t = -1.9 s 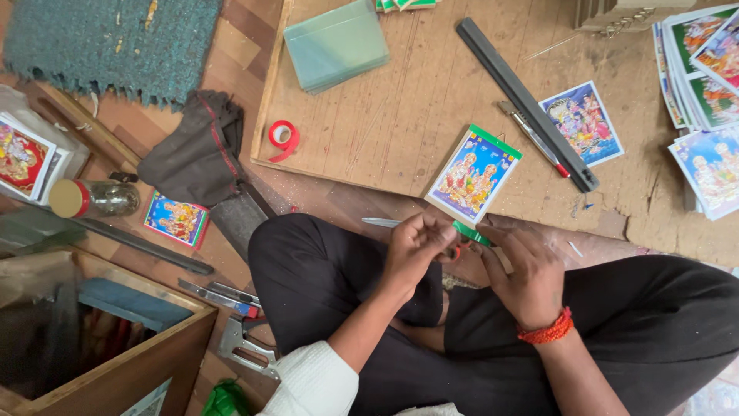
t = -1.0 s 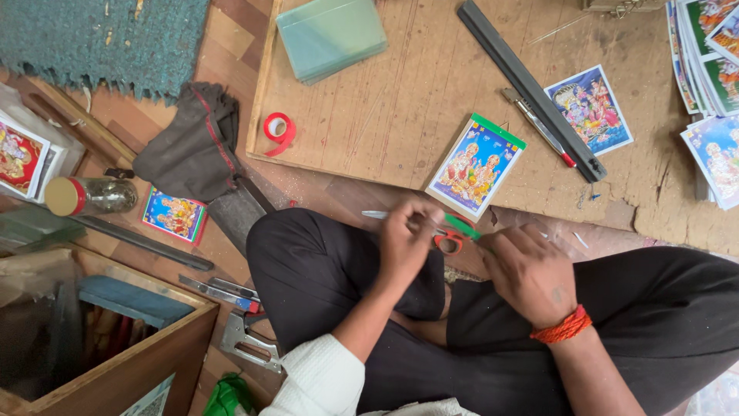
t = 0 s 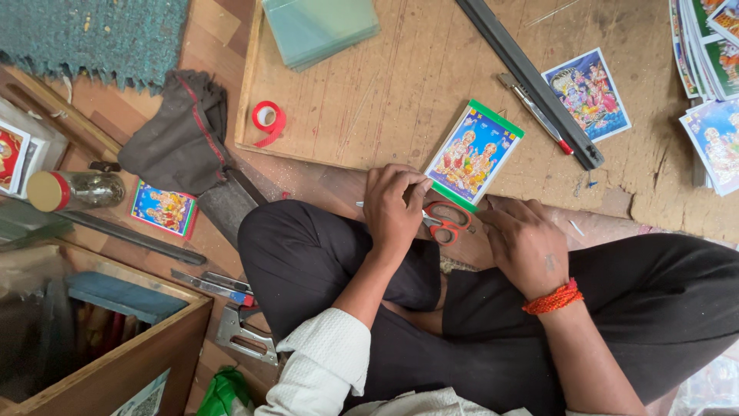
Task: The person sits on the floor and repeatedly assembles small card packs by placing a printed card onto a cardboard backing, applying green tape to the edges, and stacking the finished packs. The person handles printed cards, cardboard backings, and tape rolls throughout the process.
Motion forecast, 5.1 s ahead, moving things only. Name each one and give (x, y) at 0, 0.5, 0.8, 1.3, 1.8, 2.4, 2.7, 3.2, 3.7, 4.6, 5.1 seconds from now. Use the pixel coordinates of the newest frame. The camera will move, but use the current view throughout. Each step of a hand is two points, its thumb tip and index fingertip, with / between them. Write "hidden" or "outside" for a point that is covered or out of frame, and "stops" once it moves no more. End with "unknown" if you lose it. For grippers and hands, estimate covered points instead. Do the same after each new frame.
green tape roll: (482, 207) (467, 199) (466, 202) (466, 202) (466, 202) (466, 202) (466, 202) (464, 202) (465, 208) (474, 216) (475, 224)
left hand: (427, 181)/(422, 180) (419, 154)/(402, 132) (434, 187)/(418, 149) (431, 188)/(411, 138) (424, 153)/(412, 135) (461, 200)/(423, 136) (464, 199)/(424, 143) (419, 157)/(410, 116) (344, 131)/(340, 124) (421, 230)/(436, 217) (435, 219)/(450, 208)
right hand: (490, 227)/(479, 216) (477, 223)/(467, 205) (507, 167)/(511, 114) (443, 216)/(451, 153) (462, 207)/(445, 162) (467, 207)/(459, 148) (487, 218)/(497, 187) (447, 223)/(479, 182) (459, 218)/(470, 178) (464, 220)/(471, 179) (461, 228)/(473, 174)

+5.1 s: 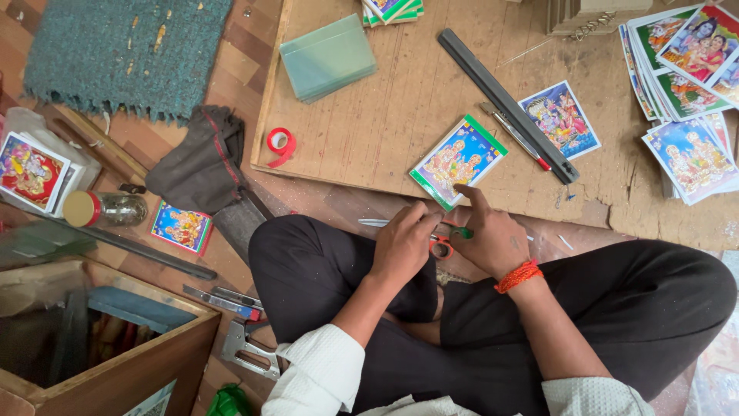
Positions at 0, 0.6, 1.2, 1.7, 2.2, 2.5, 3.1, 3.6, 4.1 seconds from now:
deity card pack with green taped edges: (458, 162) (462, 160) (445, 151) outside stops
green tape roll: (465, 232) (519, 198) stops
plain cardboard backing: outside outside outside outside outside outside (478, 118) (450, 177) (435, 176)
blue printed deity card: (691, 156) (691, 156) (691, 156) (691, 156) (691, 156) (691, 156) (699, 161) outside (580, 146)
thin metal blade: (449, 225) hidden hidden hidden (412, 110) (412, 110) (412, 110) hidden hidden
left hand: (428, 226)/(440, 215) (452, 204)/(438, 160) (443, 192)/(417, 142) (434, 18)/outside outside (569, 1)/(563, 4) (426, 129)/(427, 119) (402, 178)/(400, 167) (462, 202)/(453, 200)
right hand: (452, 235)/(460, 186) (522, 196)/(521, 184) (526, 190)/(530, 162) (521, 181)/(524, 158) (584, 165)/(598, 139) (713, 159)/outside (728, 173)/outside outside (631, 147)/(639, 129)

